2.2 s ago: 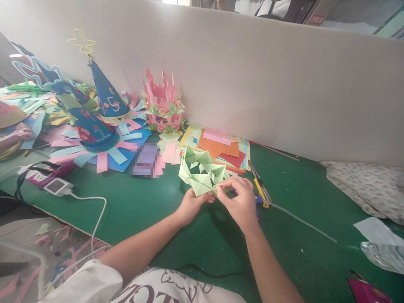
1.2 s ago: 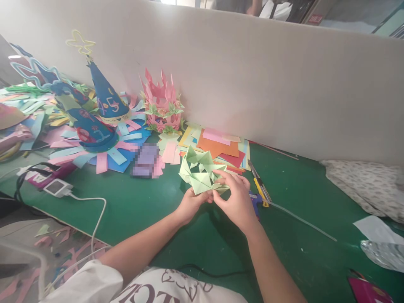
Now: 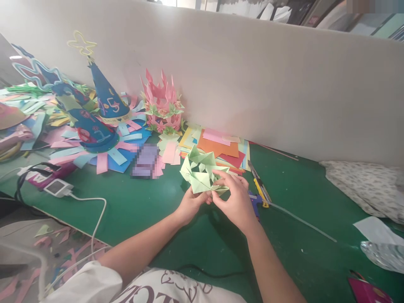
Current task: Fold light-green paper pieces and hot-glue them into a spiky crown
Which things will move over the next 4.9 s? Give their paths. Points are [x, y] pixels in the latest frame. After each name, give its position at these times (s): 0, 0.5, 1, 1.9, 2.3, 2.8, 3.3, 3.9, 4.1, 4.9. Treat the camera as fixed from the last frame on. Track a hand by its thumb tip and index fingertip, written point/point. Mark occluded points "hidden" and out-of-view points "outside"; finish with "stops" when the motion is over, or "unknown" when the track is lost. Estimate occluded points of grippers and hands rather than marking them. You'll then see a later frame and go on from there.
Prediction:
light-green paper crown: [201, 170] [198, 164] [181, 154] [193, 158] [191, 156] [192, 159] [195, 158] [198, 161] stops
blue hot glue gun: [256, 201] [256, 201] [256, 201] [256, 201] [256, 201] [256, 201] [250, 199] [264, 201] [264, 202] [246, 204]
light-green paper leaf: hidden hidden hidden hidden hidden [197, 198] [204, 205] [208, 212] [208, 213] [208, 188]
left hand: [210, 191]/[210, 190] [199, 176]/[199, 179] [185, 167]/[185, 165] [192, 169]/[192, 166] [193, 169]/[191, 165] [192, 170]/[190, 170] [194, 171]/[191, 169] [208, 211]/[220, 206] [206, 210]/[209, 214] [208, 181]/[208, 182]
right hand: [217, 191]/[212, 172] [216, 182]/[218, 163] [214, 173]/[210, 166] [209, 205]/[202, 195] [197, 192]/[194, 180] [204, 204]/[197, 207] [246, 204]/[255, 206] [254, 211]/[255, 207] [251, 211]/[251, 209] [237, 209]/[234, 216]

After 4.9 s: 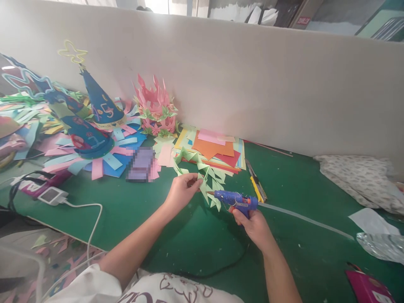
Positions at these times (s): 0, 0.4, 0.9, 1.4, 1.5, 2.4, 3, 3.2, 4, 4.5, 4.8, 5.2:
blue hot glue gun: [239, 202] [238, 202] [238, 202] [239, 203] [240, 203] [241, 204] [259, 189] [257, 191] [254, 194] stops
light-green paper leaf: [204, 189] [204, 189] [204, 189] [203, 186] [203, 186] [202, 184] [204, 191] [206, 197] [215, 216] [209, 199] [207, 192] [210, 192]
left hand: [203, 181]/[203, 182] [203, 181]/[203, 183] [202, 180]/[202, 182] [201, 177]/[202, 178] [201, 177]/[202, 177] [201, 174]/[199, 175] [205, 179]/[206, 179] [207, 184]/[209, 187] [219, 206]/[211, 202] [197, 194]/[196, 192] [197, 193]/[195, 184] [198, 179]/[198, 171]
right hand: [233, 208]/[231, 215] [232, 207]/[237, 221] [233, 208]/[238, 221] [234, 209]/[238, 221] [234, 209]/[238, 222] [235, 211]/[238, 222] [252, 193]/[252, 195] [253, 193]/[251, 200] [224, 203]/[219, 202] [208, 182]/[206, 189] [206, 176]/[205, 183] [214, 173]/[209, 179]

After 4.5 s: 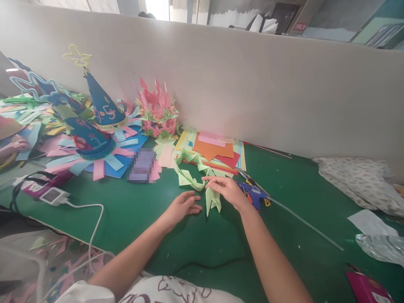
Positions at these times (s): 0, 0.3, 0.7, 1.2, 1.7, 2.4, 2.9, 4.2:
light-green paper leaf: [209, 199] [207, 193] [210, 193] [219, 171] [212, 170] [211, 172] stops
left hand: [197, 195]/[197, 193] [198, 193]/[196, 185] [198, 180]/[198, 172] [194, 177]/[196, 172] [196, 179]/[196, 174] [195, 177]/[196, 172] stops
right hand: [208, 183]/[206, 190] [206, 177]/[206, 184] [214, 174]/[209, 180] [229, 162]/[227, 164] [222, 163]/[220, 166] [219, 165]/[217, 169] [217, 166]/[216, 169] [203, 176]/[212, 168]

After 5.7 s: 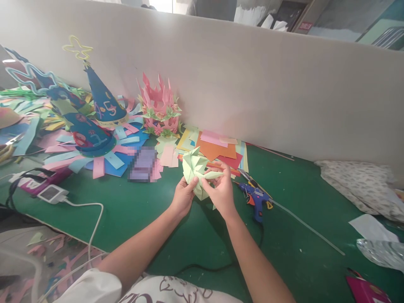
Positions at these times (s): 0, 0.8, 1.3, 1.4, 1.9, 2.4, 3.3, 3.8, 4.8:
light-green paper crown: [196, 172] [198, 170] [197, 170] [198, 170] [197, 167] [191, 158] [197, 161] stops
left hand: [197, 177]/[197, 170] [198, 178]/[198, 169] [196, 177]/[196, 169] [199, 179]/[199, 171] [195, 179]/[194, 173] [193, 170]/[191, 165] [222, 204]/[216, 207] [212, 203]/[216, 200] [211, 194]/[210, 192]
right hand: [202, 178]/[214, 164] [202, 178]/[211, 162] [200, 178]/[208, 159] [201, 176]/[209, 157] [216, 171]/[216, 159] [203, 191]/[206, 178] [254, 206]/[262, 208] [254, 208]/[265, 206] [248, 212]/[237, 208]

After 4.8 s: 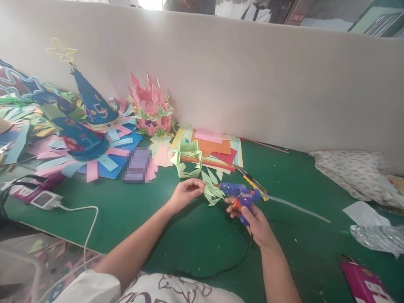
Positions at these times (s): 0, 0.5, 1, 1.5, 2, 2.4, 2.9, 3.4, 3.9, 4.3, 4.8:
blue hot glue gun: [241, 196] [239, 200] [236, 200] [237, 200] [238, 199] [239, 199] [240, 198] [255, 188] [248, 191] stops
light-green paper leaf: [209, 192] [207, 193] [207, 192] [207, 192] [206, 191] [205, 190] [205, 189] [205, 191] [205, 195] [203, 199] [200, 182]
left hand: [205, 190]/[204, 188] [202, 186]/[198, 183] [203, 186]/[200, 184] [202, 186]/[199, 183] [201, 184]/[198, 181] [200, 183]/[197, 180] [199, 183]/[196, 180] [199, 183]/[197, 180] [202, 188]/[199, 183] [203, 191]/[198, 187] [192, 177]/[193, 183]
right hand: [241, 205]/[231, 202] [237, 209]/[239, 221] [235, 209]/[232, 214] [235, 208]/[235, 216] [236, 208]/[237, 217] [237, 208]/[238, 217] [238, 208]/[237, 214] [252, 196]/[252, 195] [247, 195]/[252, 199] [203, 186]/[202, 189] [204, 173]/[203, 178]

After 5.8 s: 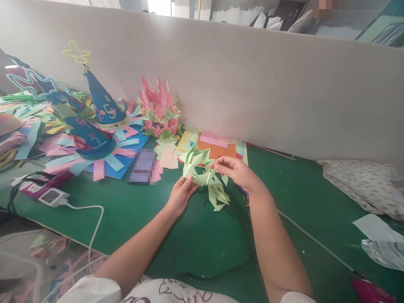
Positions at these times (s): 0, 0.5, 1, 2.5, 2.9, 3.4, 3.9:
light-green paper leaf: [210, 175] [207, 172] [204, 174] [202, 176] [200, 177] stops
right hand: [214, 164]/[213, 168] [214, 164]/[212, 166] [210, 169]/[208, 170] [209, 171]/[207, 174] [209, 171]/[204, 171] [203, 176]/[201, 171] [203, 181]/[200, 170]

